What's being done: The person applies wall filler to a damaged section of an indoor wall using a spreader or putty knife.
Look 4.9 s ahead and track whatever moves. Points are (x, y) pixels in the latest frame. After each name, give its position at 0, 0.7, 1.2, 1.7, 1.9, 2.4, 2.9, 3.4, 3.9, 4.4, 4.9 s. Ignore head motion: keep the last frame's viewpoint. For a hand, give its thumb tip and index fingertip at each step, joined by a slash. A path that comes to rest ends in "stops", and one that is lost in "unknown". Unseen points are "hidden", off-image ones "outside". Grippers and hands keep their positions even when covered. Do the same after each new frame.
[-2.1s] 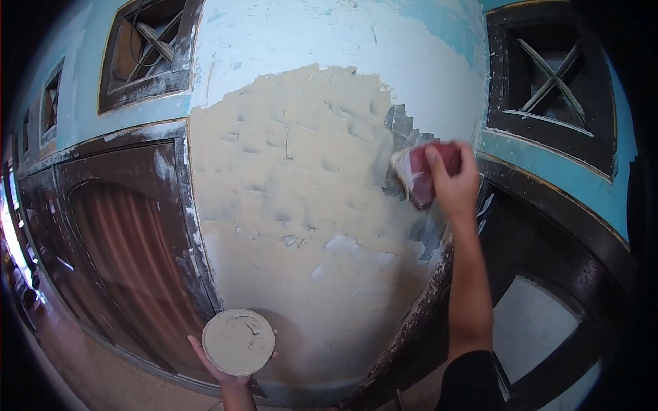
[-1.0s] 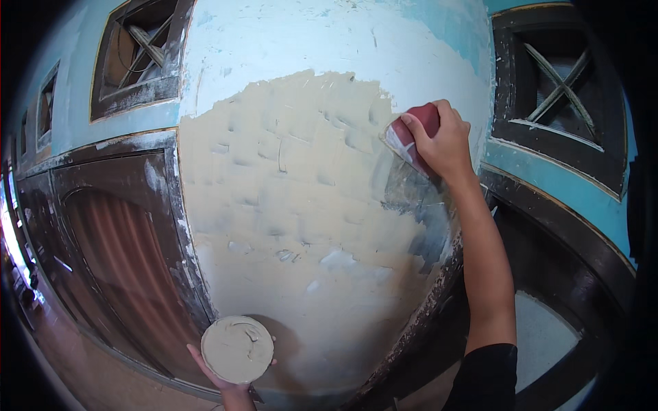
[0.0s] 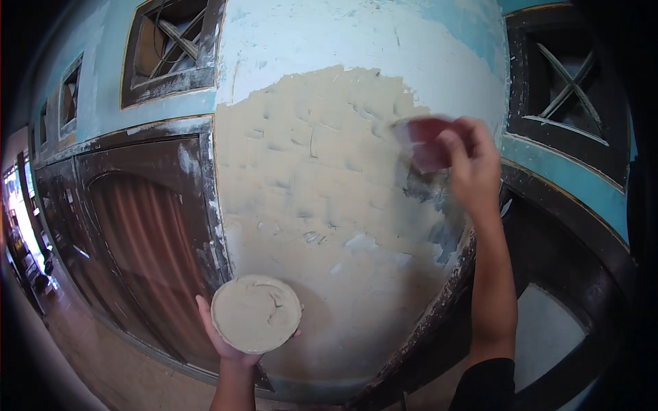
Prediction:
round tub of beige filler: (256, 314) (263, 292) (284, 293) (324, 283) (329, 278) (322, 273) (307, 270) (296, 288) (290, 298) (293, 301) (301, 291)
red plastic putty spreader: (429, 142) (336, 274) (338, 274) (417, 190) (455, 159) (443, 155) (453, 136) (437, 167) (457, 138) (438, 162) (374, 263)
left hand: (196, 298)/(251, 276) (203, 269)/(256, 249) (221, 267)/(279, 249) (258, 255)/(322, 240) (265, 248)/(331, 233) (259, 243)/(320, 227) (244, 244)/(298, 224) (235, 267)/(285, 241) (227, 281)/(277, 255) (228, 280)/(293, 256) (235, 270)/(291, 246)
right hand: (441, 140)/(442, 127) (346, 320)/(330, 310) (370, 301)/(344, 291) (440, 204)/(433, 185) (466, 148)/(474, 137) (444, 140)/(459, 130) (456, 119)/(474, 115) (441, 152)/(459, 143) (459, 123)/(478, 122) (446, 155)/(456, 144) (398, 285)/(377, 285)

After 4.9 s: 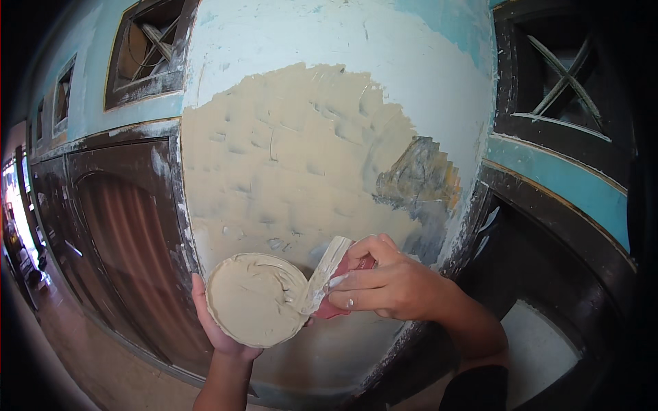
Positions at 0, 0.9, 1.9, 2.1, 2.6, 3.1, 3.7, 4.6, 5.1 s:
round tub of beige filler: (259, 300) (272, 306) (256, 305) (254, 311) (259, 310) (254, 326) (203, 338) (208, 318) (224, 326)
red plastic putty spreader: (332, 275) (397, 222) (417, 168) (399, 194) (421, 159) (312, 309) (273, 320) (257, 318) (264, 322)
left hand: (194, 274)/(250, 252) (210, 282)/(268, 262) (198, 281)/(255, 262) (195, 287)/(256, 267) (199, 289)/(254, 268) (196, 303)/(251, 284) (155, 326)/(195, 305) (162, 300)/(200, 287) (180, 311)/(216, 297)
right hand: (361, 301)/(333, 300) (415, 215)/(415, 201) (419, 152)/(437, 144) (395, 184)/(412, 168) (418, 145)/(438, 139) (298, 283)/(301, 285) (274, 312)/(282, 306) (284, 336)/(260, 331) (284, 337)/(270, 330)

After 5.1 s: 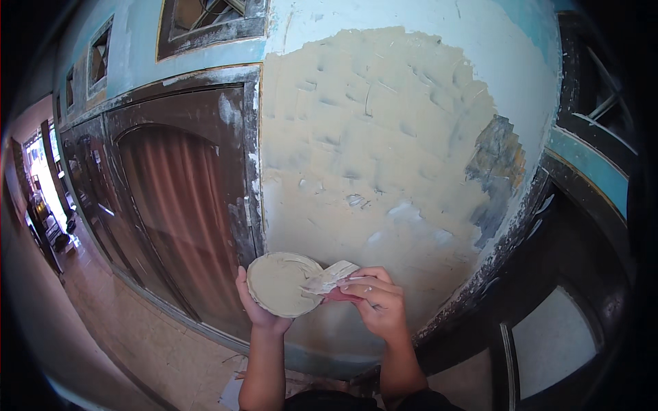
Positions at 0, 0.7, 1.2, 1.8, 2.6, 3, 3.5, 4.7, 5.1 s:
round tub of beige filler: (285, 285) (288, 292) (307, 301) (316, 289) (316, 290) (313, 291) (314, 292) (322, 279) (325, 277)
red plastic putty spreader: (334, 282) (339, 290) (363, 280) (495, 178) (485, 164) (491, 163) (510, 147) (395, 283) (394, 280)
left hand: (238, 268)/(279, 254) (241, 278)/(281, 261) (255, 291)/(306, 269) (266, 282)/(309, 257) (268, 285)/(306, 258) (264, 285)/(304, 258) (261, 285)/(306, 259) (268, 257)/(316, 241) (272, 257)/(319, 241)
right hand: (351, 298)/(342, 289) (359, 307)/(345, 301) (378, 293)/(374, 284) (499, 166)/(513, 157) (479, 156)/(496, 143) (485, 156)/(503, 143) (514, 133)/(527, 134) (409, 315)/(396, 304) (412, 306)/(401, 295)

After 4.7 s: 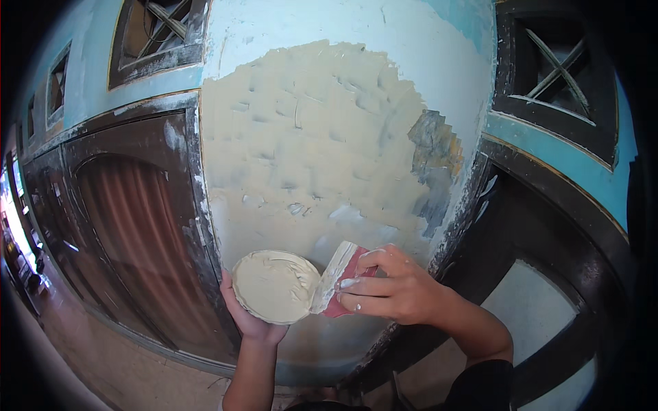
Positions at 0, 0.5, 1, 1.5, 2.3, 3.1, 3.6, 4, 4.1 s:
round tub of beige filler: (276, 287) (279, 284) (273, 280) (276, 279) (291, 288) (285, 279) (273, 289) (262, 296) (262, 296)
red plastic putty spreader: (340, 279) (339, 277) (341, 270) (327, 272) (390, 190) (435, 142) (447, 121) (441, 130) (429, 144)
left hand: (223, 272)/(264, 251) (226, 271)/(268, 251) (219, 267)/(260, 245) (225, 267)/(266, 246) (236, 272)/(291, 254) (231, 266)/(278, 244) (219, 280)/(261, 257) (206, 285)/(253, 260) (205, 285)/(254, 260)
right hand: (360, 308)/(344, 299) (362, 300)/(348, 289) (364, 294)/(348, 285) (346, 296)/(333, 286) (410, 196)/(408, 187) (440, 124)/(455, 118) (447, 109)/(461, 107) (448, 110)/(462, 113) (439, 120)/(454, 119)

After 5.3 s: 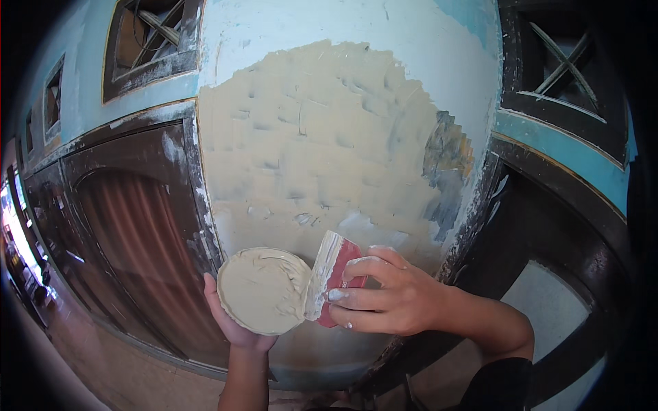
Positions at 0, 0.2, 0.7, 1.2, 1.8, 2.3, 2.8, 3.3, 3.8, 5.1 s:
round tub of beige filler: (264, 291) (268, 291) (265, 292) (268, 293) (288, 291) (280, 282) (289, 280) (277, 288) (263, 302) (249, 305)
red plastic putty spreader: (332, 275) (332, 279) (339, 272) (352, 260) (460, 150) (467, 124) (451, 133) (464, 120) (443, 152) (445, 140)
left hand: (205, 275)/(254, 251) (208, 276)/(256, 251) (205, 279)/(251, 254) (205, 281)/(261, 251) (226, 276)/(289, 248) (216, 269)/(276, 238) (221, 270)/(279, 237) (213, 280)/(265, 246) (197, 292)/(253, 259) (185, 292)/(243, 262)
right hand: (349, 319)/(339, 314) (349, 319)/(338, 315) (356, 306)/(346, 299) (368, 291)/(358, 283) (465, 129)/(481, 126) (466, 110)/(481, 112) (452, 114)/(468, 111) (463, 106)/(476, 108) (443, 138)/(457, 131) (441, 128)/(457, 122)

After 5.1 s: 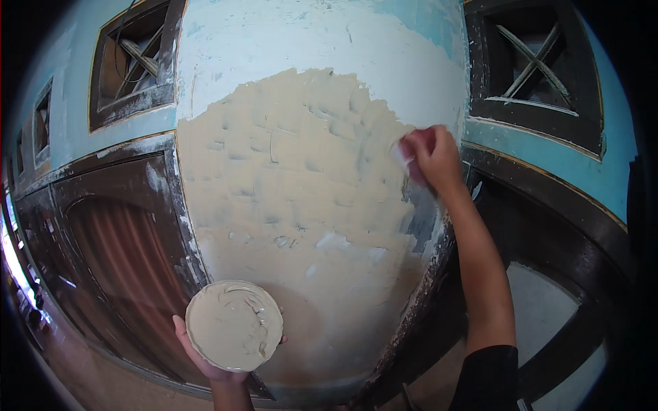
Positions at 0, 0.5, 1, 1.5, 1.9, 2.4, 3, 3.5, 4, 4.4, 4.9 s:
round tub of beige filler: (234, 326) (261, 328) (255, 338) (240, 316) (241, 322) (245, 329) (273, 348) (249, 330) (246, 326) (259, 328) (267, 322)
red plastic putty spreader: (414, 153) (343, 286) (348, 296) (321, 288) (314, 286) (306, 279) (301, 273) (436, 167) (434, 137) (429, 125) (414, 138)
left hand: (174, 316)/(226, 285) (197, 316)/(255, 288) (194, 321)/(252, 296) (179, 312)/(219, 280) (182, 326)/(216, 291) (180, 328)/(217, 293) (203, 335)/(242, 305) (189, 324)/(233, 292) (195, 318)/(230, 287) (208, 320)/(242, 289) (211, 318)/(245, 287)
right hand: (409, 142)/(426, 135) (323, 258)/(328, 259) (335, 284)/(347, 275) (335, 322)/(319, 316) (331, 327)/(310, 320) (322, 325)/(302, 313) (315, 312)/(299, 308) (438, 155)/(451, 150) (430, 128)/(448, 124) (424, 117)/(443, 113) (414, 124)/(430, 113)

